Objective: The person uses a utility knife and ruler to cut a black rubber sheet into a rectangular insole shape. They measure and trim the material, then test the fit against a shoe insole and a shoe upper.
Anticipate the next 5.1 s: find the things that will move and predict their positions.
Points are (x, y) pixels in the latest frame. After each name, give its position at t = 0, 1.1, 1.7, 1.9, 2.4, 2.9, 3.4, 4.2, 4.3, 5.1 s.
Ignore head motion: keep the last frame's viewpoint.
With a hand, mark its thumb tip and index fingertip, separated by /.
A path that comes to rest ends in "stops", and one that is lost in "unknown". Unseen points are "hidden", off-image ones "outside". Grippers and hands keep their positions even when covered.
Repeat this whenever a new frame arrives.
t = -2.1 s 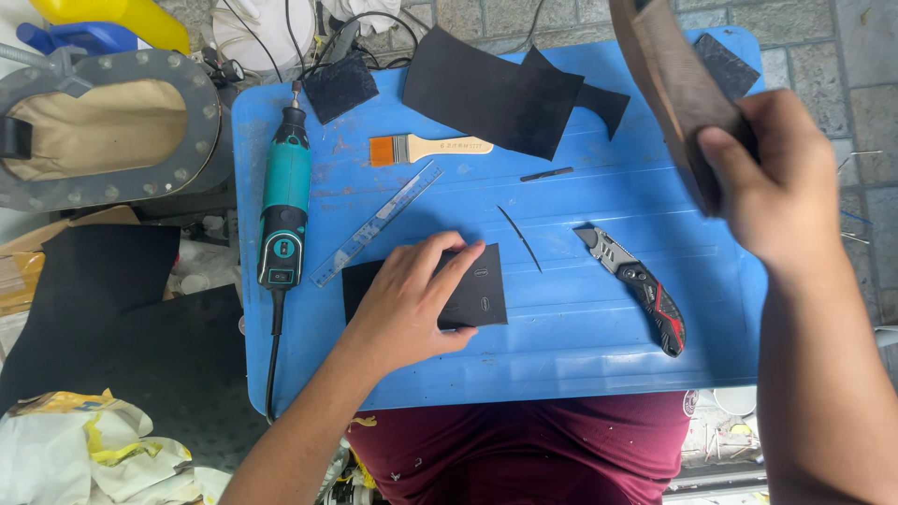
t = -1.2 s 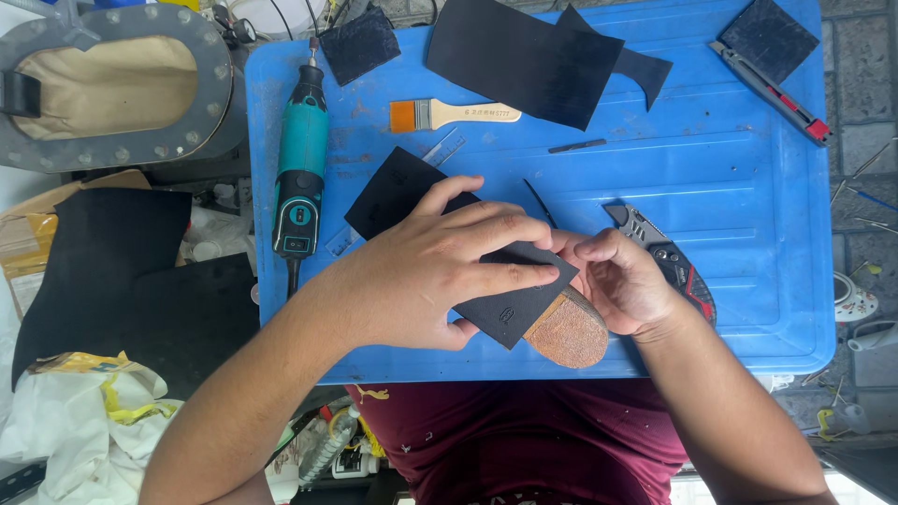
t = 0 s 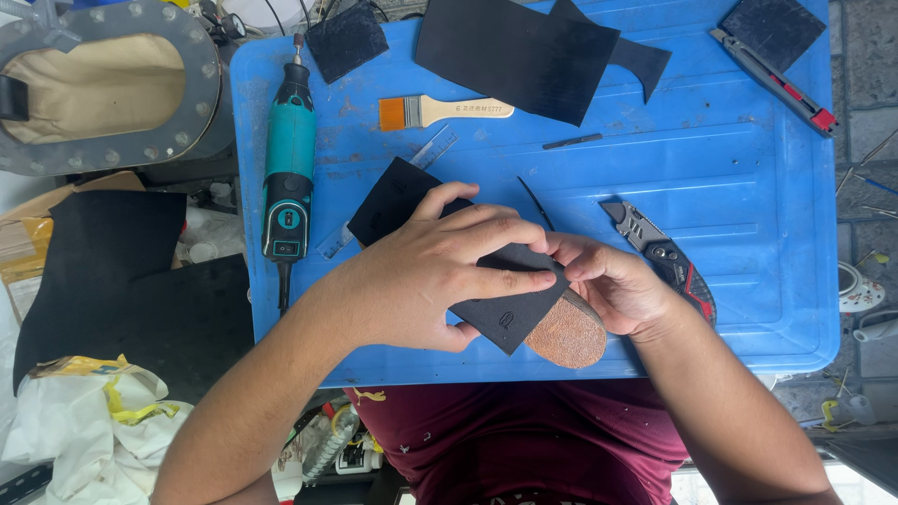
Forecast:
rectangular black rubber sheet with embossed logos: (459, 254) (464, 255) (509, 207) (509, 186) (523, 157) (514, 151) (518, 155) stops
brown flat shoe: (519, 283) (525, 287) (523, 235) (508, 226) (523, 199) stops
left hand: (471, 343)/(548, 297) (473, 340)/(551, 296) (408, 168)/(400, 133) (443, 162)/(407, 104) (503, 211)/(468, 193) (495, 208)/(483, 216) (498, 211)/(484, 217) (499, 212)/(486, 217) stops
right hand: (572, 269)/(515, 250) (565, 307)/(529, 244) (593, 295)/(551, 229) (577, 285)/(556, 214) (553, 275)/(556, 188) (606, 240)/(560, 189) (595, 243)/(556, 192) (587, 248)/(556, 194) (587, 251)/(556, 192) (568, 265)/(555, 201)

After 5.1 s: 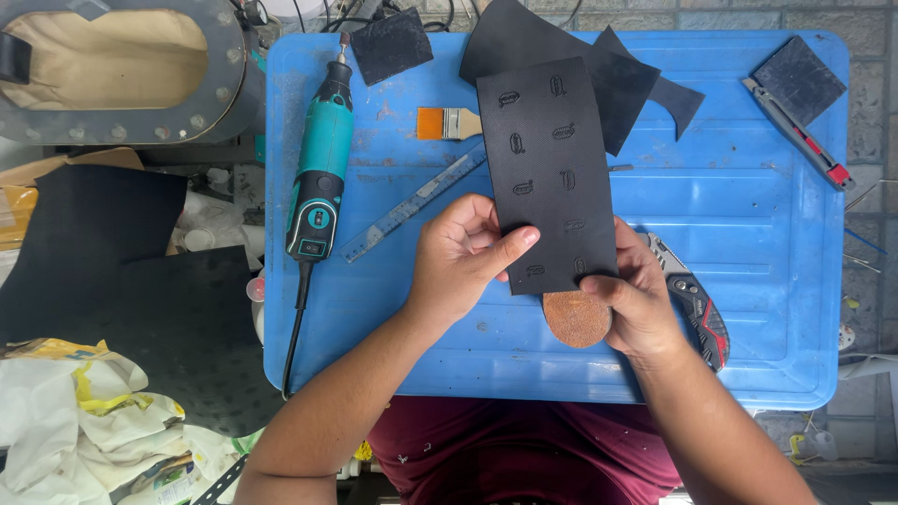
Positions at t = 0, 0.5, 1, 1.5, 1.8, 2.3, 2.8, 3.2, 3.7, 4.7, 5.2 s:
rectangular black rubber sheet with embossed logos: (549, 178) (501, 187) (496, 197) (541, 201) (514, 206) (469, 258) (479, 259) (533, 275) (575, 198) (550, 210) (569, 235)
brown flat shoe: (556, 216) (557, 203) (557, 211) (543, 240) (525, 234) (503, 241) (512, 243) (551, 249) (589, 127) (503, 172) (513, 181)
left hand: (530, 231)/(511, 228) (469, 186)/(458, 156) (459, 190)/(442, 158) (495, 222)/(445, 145) (471, 211)/(398, 115) (513, 294)/(429, 161) (505, 293)/(439, 183) (503, 270)/(483, 191) (537, 244)/(505, 240) (497, 219)/(503, 186) (497, 208)/(510, 184)
right hand: (586, 286)/(578, 221) (560, 298)/(572, 231) (568, 304)/(573, 238) (624, 277)/(567, 224) (587, 288)/(558, 234) (544, 318)/(554, 255) (558, 319)/(566, 259) (619, 323)/(598, 243) (654, 160)/(713, 37) (535, 234)/(538, 163) (589, 201)/(589, 165)

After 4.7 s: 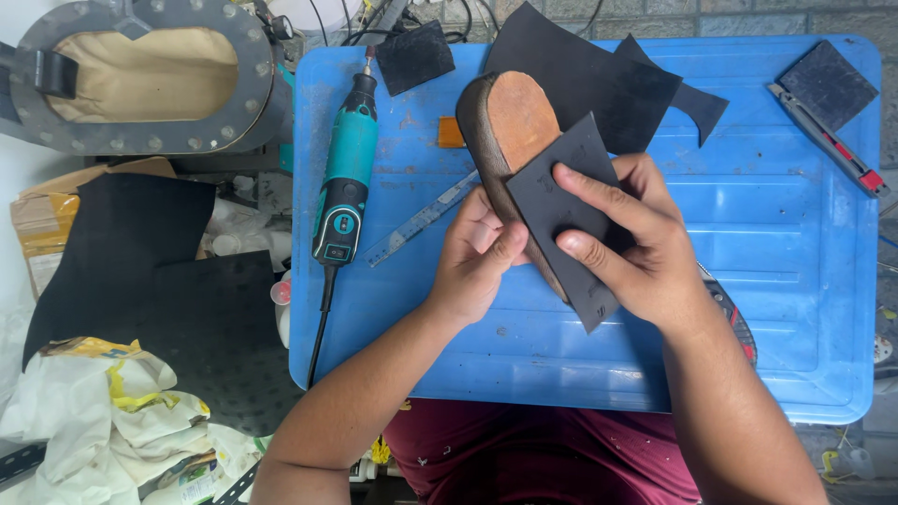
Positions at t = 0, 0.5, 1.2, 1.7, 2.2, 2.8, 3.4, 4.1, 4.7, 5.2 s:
rectangular black rubber sheet with embossed logos: (572, 220) (590, 245) (591, 259) (592, 259) (594, 261) (593, 260) (592, 259) (591, 257) (596, 259) (587, 257)
brown flat shoe: (526, 182) (534, 191) (540, 197) stops
left hand: (519, 228)/(525, 196) (519, 217)/(532, 194) (529, 223)/(537, 204) (529, 224)/(538, 209) (534, 230)/(539, 219) (539, 235)/(544, 209) stops
right hand: (558, 244)/(562, 174) (612, 212)/(611, 177) (608, 213)/(606, 179) (608, 215)/(605, 181) (605, 220)/(602, 189) (598, 212)/(597, 181) (602, 220)/(601, 188) (594, 213)/(594, 181) (598, 207)/(596, 177) (589, 211)/(590, 180)

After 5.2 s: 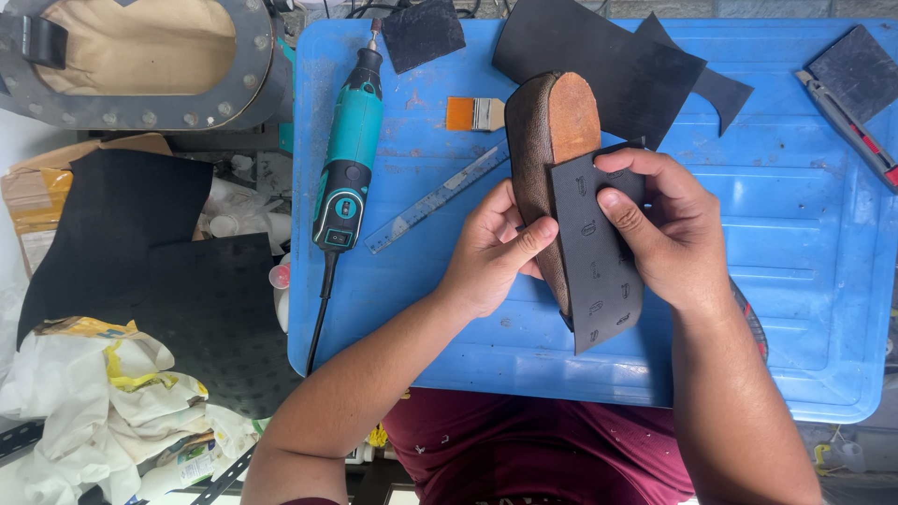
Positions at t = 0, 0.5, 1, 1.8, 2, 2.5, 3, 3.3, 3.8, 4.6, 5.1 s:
rectangular black rubber sheet with embossed logos: (596, 247) (597, 248) (599, 251) (596, 252) (594, 251) (596, 252) (597, 234) (598, 230) (594, 229) (548, 217) (493, 160)
brown flat shoe: (547, 189) (545, 189) (554, 194) (564, 191) (562, 192) (561, 191) (557, 188) (557, 186) (555, 183) (531, 167) (470, 133)
left hand: (551, 222)/(552, 202) (553, 225)/(552, 196) (544, 237)/(551, 209) (540, 243)/(553, 203) (539, 241)/(551, 204) (541, 235)/(553, 201) (559, 243)/(561, 170) (565, 253)/(564, 169) (565, 255)/(562, 170) (518, 190)/(513, 156) (433, 139)/(455, 115)
right hand: (601, 199)/(603, 166) (601, 196)/(600, 165) (616, 215)/(617, 178) (611, 225)/(618, 192) (606, 221)/(613, 189) (605, 218)/(613, 186) (606, 186)/(602, 154) (602, 180)/(598, 147) (595, 185)/(596, 152) (561, 209)/(560, 156) (558, 275)/(547, 239)

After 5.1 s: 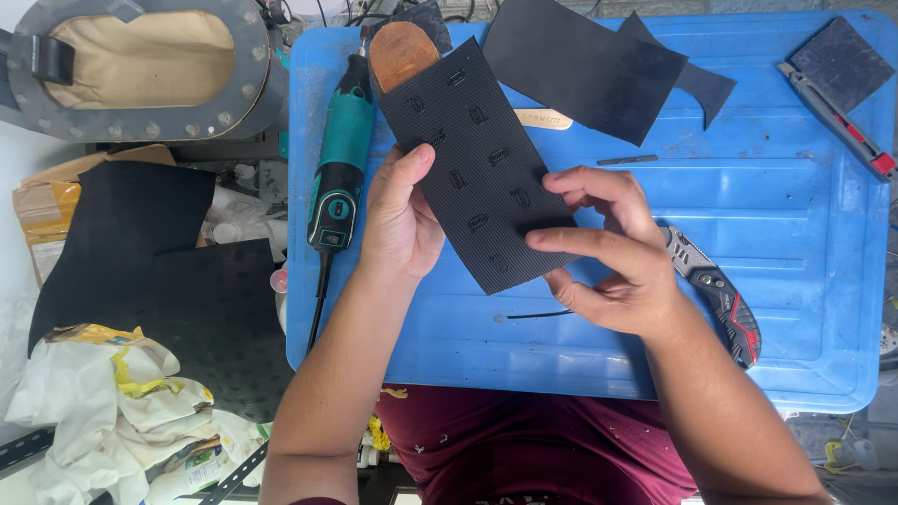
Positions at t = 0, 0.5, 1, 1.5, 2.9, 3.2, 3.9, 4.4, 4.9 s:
rectangular black rubber sheet with embossed logos: (480, 166) (482, 166) (489, 159) (505, 168) (459, 285) (442, 291) (444, 296) (483, 182) (539, 263)
brown flat shoe: (456, 140) (457, 144) (459, 150) (476, 160) (445, 227) (441, 235) (437, 238) (451, 144) (520, 193)
left hand: (421, 147)/(443, 123) (418, 148)/(443, 130) (414, 147)/(429, 123) (431, 159)/(445, 133) (373, 181)/(429, 193) (370, 206)/(410, 209) (365, 215)/(406, 219) (428, 203)/(430, 144) (511, 277)/(527, 246)
right hand: (548, 277)/(533, 242) (541, 277)/(538, 247) (573, 243)/(581, 208) (589, 240)/(587, 214) (571, 285)/(567, 248) (553, 319)/(551, 265) (553, 312)/(547, 274) (586, 218)/(575, 198) (565, 239)/(568, 181)

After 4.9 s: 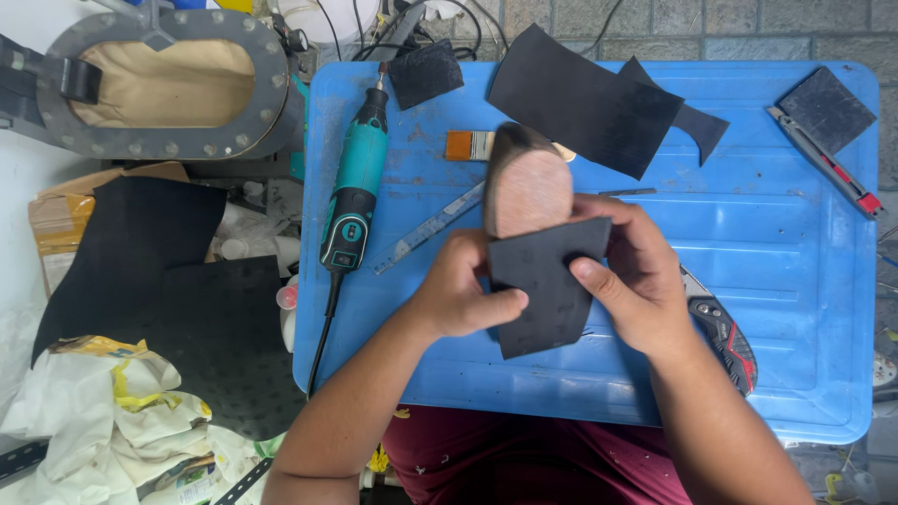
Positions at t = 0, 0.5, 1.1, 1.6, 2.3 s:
rectangular black rubber sheet with embossed logos: (546, 285) (559, 300) (572, 283) (692, 236) (803, 276)
brown flat shoe: (529, 217) (547, 235) (544, 216) (491, 217) (516, 279)
left hand: (518, 297)/(534, 268) (543, 315)/(545, 280) (529, 260)/(542, 216) (510, 239)/(496, 212) (530, 244)/(509, 236)
right hand: (571, 263)/(576, 208) (587, 262)/(598, 248) (632, 231)/(616, 228) (787, 227)/(856, 208) (883, 282)/(890, 288)

